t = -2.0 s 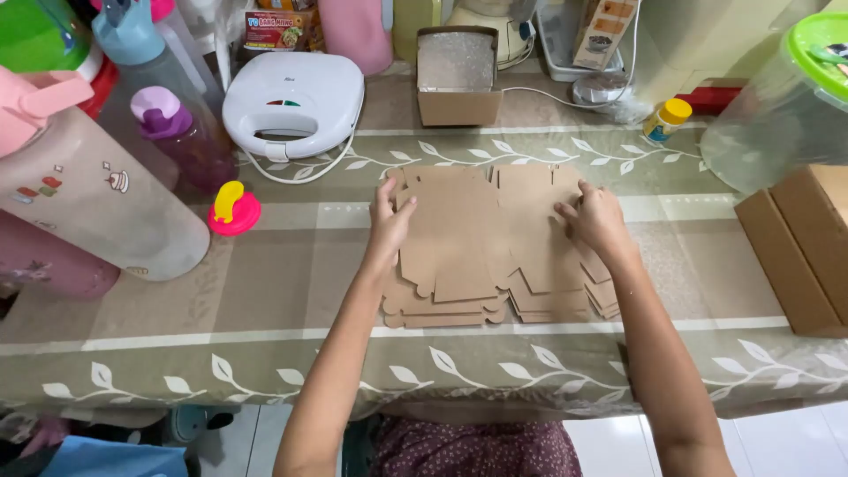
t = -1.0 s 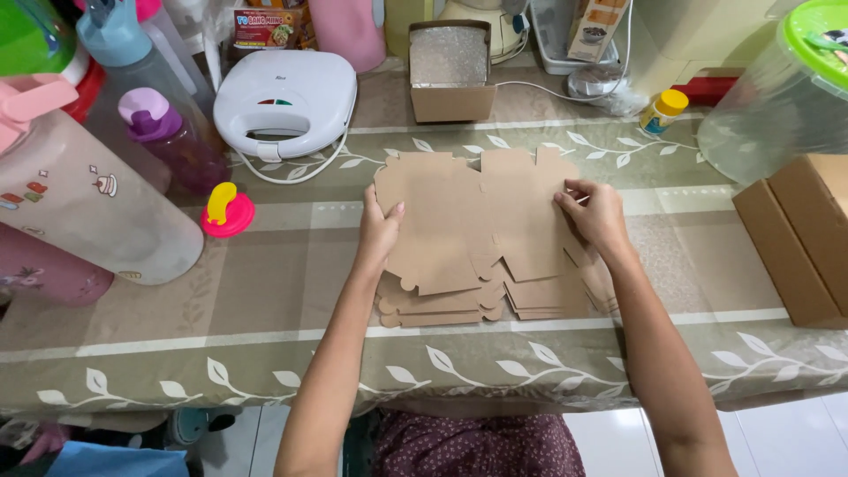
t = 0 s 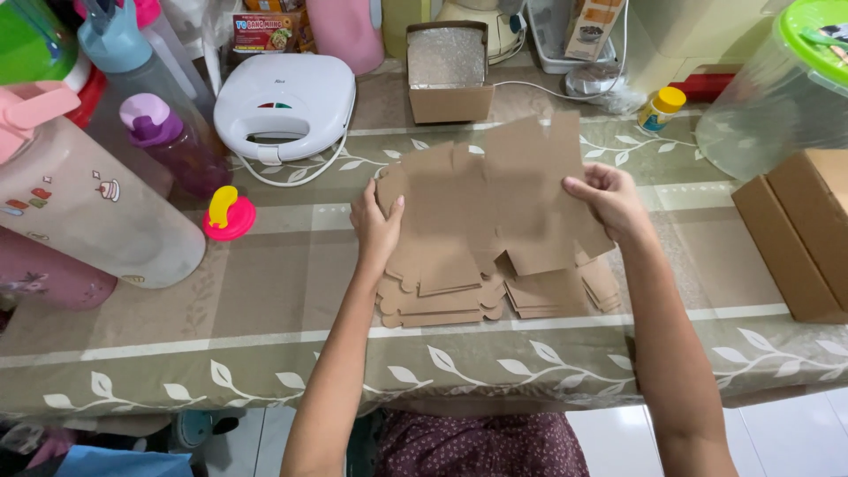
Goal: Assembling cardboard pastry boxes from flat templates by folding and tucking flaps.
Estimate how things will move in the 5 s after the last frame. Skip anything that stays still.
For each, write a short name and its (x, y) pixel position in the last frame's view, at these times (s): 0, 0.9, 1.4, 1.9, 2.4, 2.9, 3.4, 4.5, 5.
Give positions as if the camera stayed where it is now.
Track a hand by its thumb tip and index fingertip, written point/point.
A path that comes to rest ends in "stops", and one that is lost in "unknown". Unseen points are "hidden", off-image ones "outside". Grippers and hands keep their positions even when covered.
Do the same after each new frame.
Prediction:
brown cardboard box template: (501, 205) (493, 205) (492, 197) (494, 197) (494, 195) (502, 181) (508, 182) (494, 192) (502, 189)
left hand: (400, 198)/(371, 179) (476, 282)/(473, 259) (467, 237)/(468, 229) (473, 251)/(469, 256) (444, 253)/(443, 255) (445, 235)/(424, 163) (455, 179)/(445, 177) (452, 227)/(452, 227) (445, 236)/(424, 198)
right hand: (557, 185)/(565, 173) (494, 264)/(492, 263) (495, 252)/(505, 240) (502, 259)/(513, 232) (545, 261)/(555, 231) (571, 213)/(573, 203) (559, 173)/(568, 155) (526, 233)/(560, 164) (555, 198)/(570, 183)

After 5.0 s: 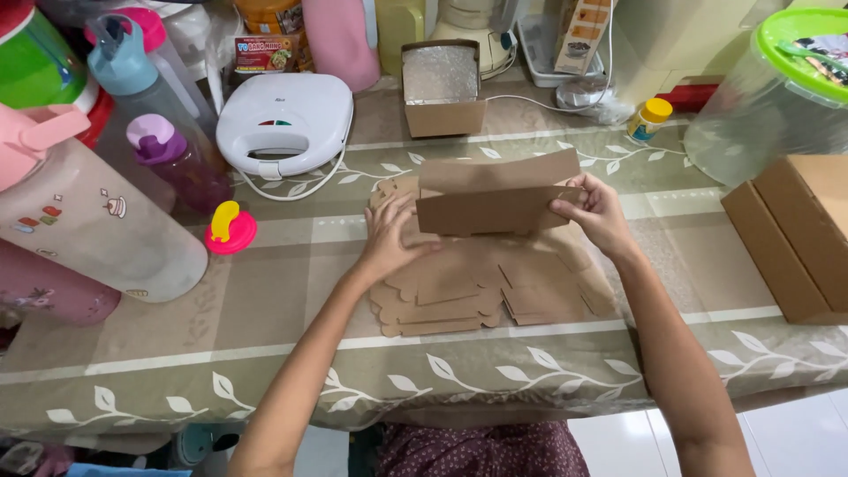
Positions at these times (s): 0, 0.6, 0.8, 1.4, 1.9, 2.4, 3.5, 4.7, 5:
brown cardboard box template: (496, 197) (499, 181) (494, 196) (487, 197) (485, 198) (496, 199) (492, 188) (490, 190) (494, 179)
left hand: (441, 244)/(420, 208) (451, 191)/(448, 201) (451, 205)/(444, 214) (472, 236)/(481, 231) (455, 235)/(455, 233) (446, 241)/(428, 213) (457, 201)/(419, 174) (400, 226)/(406, 209) (445, 225)/(425, 203)
right hand: (547, 205)/(560, 190) (535, 211)/(547, 183) (540, 201)/(542, 201) (517, 211)/(500, 194) (525, 230)/(518, 236) (538, 245)/(548, 218) (527, 202)/(560, 177) (559, 231)/(558, 204) (549, 223)/(567, 192)

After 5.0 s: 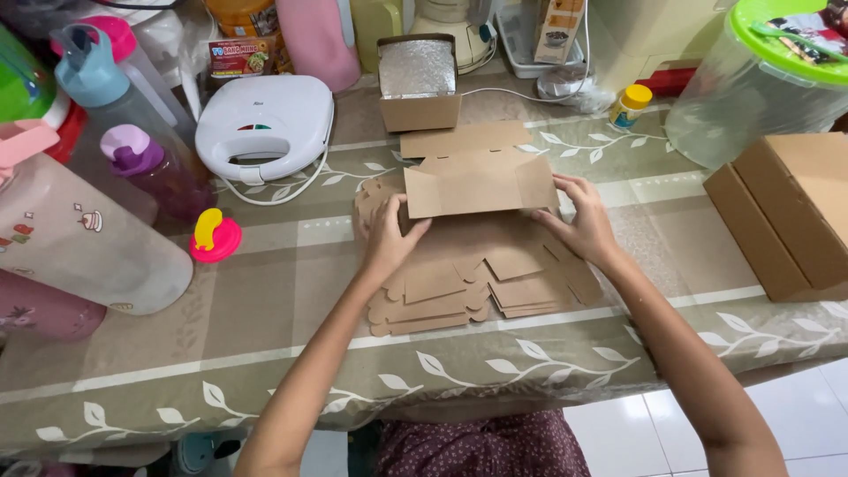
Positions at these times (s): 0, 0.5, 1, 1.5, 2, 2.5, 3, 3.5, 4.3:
left hand: (431, 221)/(410, 200) (405, 173)/(387, 168) (438, 186)/(428, 184) (425, 185)/(430, 188) (429, 189)/(434, 194) (432, 189)/(434, 196) (391, 187)/(385, 173) (414, 190)/(409, 177) (432, 192)/(416, 175)
right hand: (534, 214)/(551, 183) (524, 173)/(525, 171) (522, 182)/(527, 185) (518, 178)/(543, 164) (511, 191)/(513, 185) (511, 196)/(509, 195) (527, 178)/(518, 171) (522, 192)/(518, 174) (523, 182)/(546, 147)

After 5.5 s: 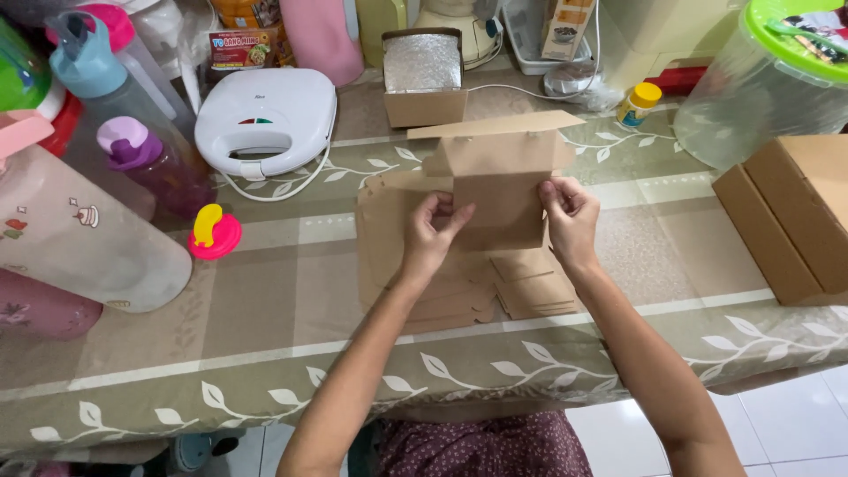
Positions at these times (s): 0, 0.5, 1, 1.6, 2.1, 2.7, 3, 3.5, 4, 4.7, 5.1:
brown cardboard box template: (498, 182) (491, 164) (482, 146) (465, 149) (488, 143) (494, 145) (483, 152) (483, 161) (488, 175) (486, 192) (489, 174)
left hand: (476, 209)/(462, 206) (461, 203)/(450, 203) (425, 183)/(410, 166) (430, 191)/(427, 197) (452, 202)/(446, 201) (434, 186)/(381, 151) (450, 190)/(418, 160) (444, 196)/(448, 189) (449, 206)/(445, 192) (442, 198)/(436, 197) (455, 197)/(443, 199)
right hand: (544, 179)/(538, 180) (531, 190)/(530, 194) (519, 196)/(522, 202) (535, 183)/(545, 157) (543, 183)/(533, 185) (540, 189)/(534, 186) (526, 193)/(523, 187) (568, 177)/(574, 147) (532, 191)/(533, 172) (535, 189)/(536, 188) (534, 192)/(536, 191)

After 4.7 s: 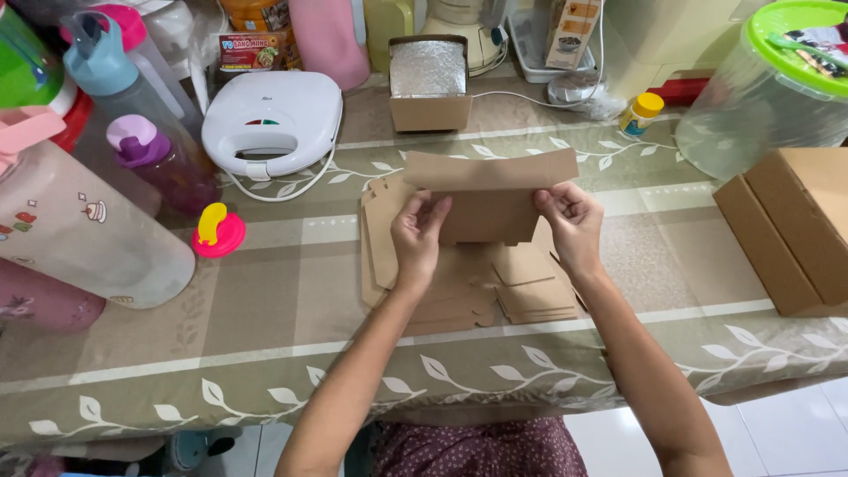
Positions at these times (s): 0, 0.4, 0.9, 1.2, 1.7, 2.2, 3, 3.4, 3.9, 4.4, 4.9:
brown cardboard box template: (490, 195) (494, 178) (484, 175) (483, 179) (479, 182) (475, 186) (486, 193) (496, 179) (499, 205) (494, 185) (480, 184)
left hand: (447, 200)/(441, 198) (460, 199)/(448, 201) (441, 194)/(377, 172) (436, 198)/(381, 165) (423, 190)/(425, 180) (447, 205)/(451, 206) (461, 211)/(466, 211) (437, 193)/(437, 158) (461, 230)/(455, 226) (464, 218)/(466, 208) (458, 212)/(456, 206)
right hand: (540, 193)/(540, 193) (538, 197)/(540, 195) (525, 202)/(528, 201) (524, 201)/(528, 198) (519, 199)/(527, 181) (543, 193)/(558, 162) (551, 191)/(553, 191) (589, 171)/(584, 167) (579, 173)/(587, 160) (501, 211)/(504, 191) (486, 218)/(494, 210)

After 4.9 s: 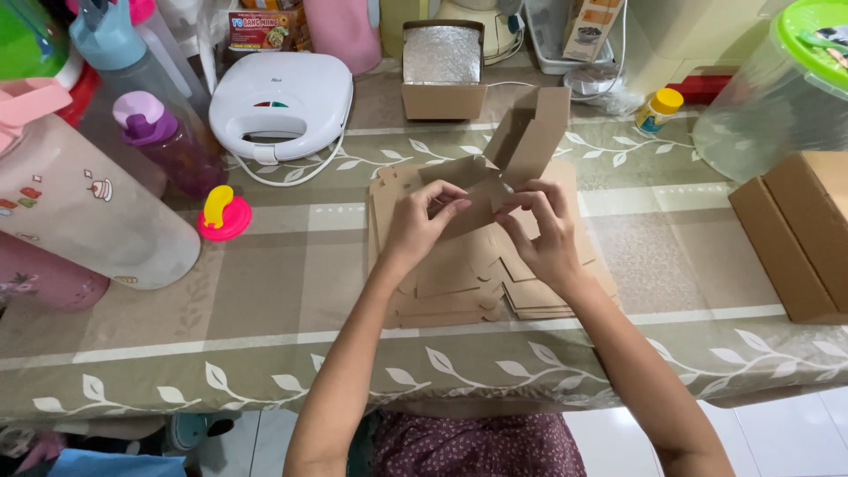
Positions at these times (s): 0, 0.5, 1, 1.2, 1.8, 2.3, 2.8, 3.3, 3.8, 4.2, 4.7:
brown cardboard box template: (493, 175) (482, 164) (493, 152) (490, 150) (481, 147) (476, 142) (475, 130) (479, 147) (490, 143) (495, 128) (495, 127)
left hand: (469, 203)/(467, 197) (470, 195)/(470, 194) (482, 168)/(485, 170) (488, 170)/(488, 170) (497, 168)/(494, 167) (505, 182)/(502, 172) (508, 139)/(502, 124) (503, 144)/(493, 130) (514, 148)/(502, 132) (529, 159)/(513, 145) (535, 164)/(520, 151)
right hand: (497, 211)/(506, 203) (495, 204)/(495, 187) (508, 188)/(499, 181) (512, 191)/(502, 182) (507, 193)/(504, 188) (512, 183)/(505, 173) (463, 223)/(496, 163) (523, 211)/(508, 164) (518, 202)/(531, 179) (539, 173)/(550, 177) (545, 171)/(556, 177)

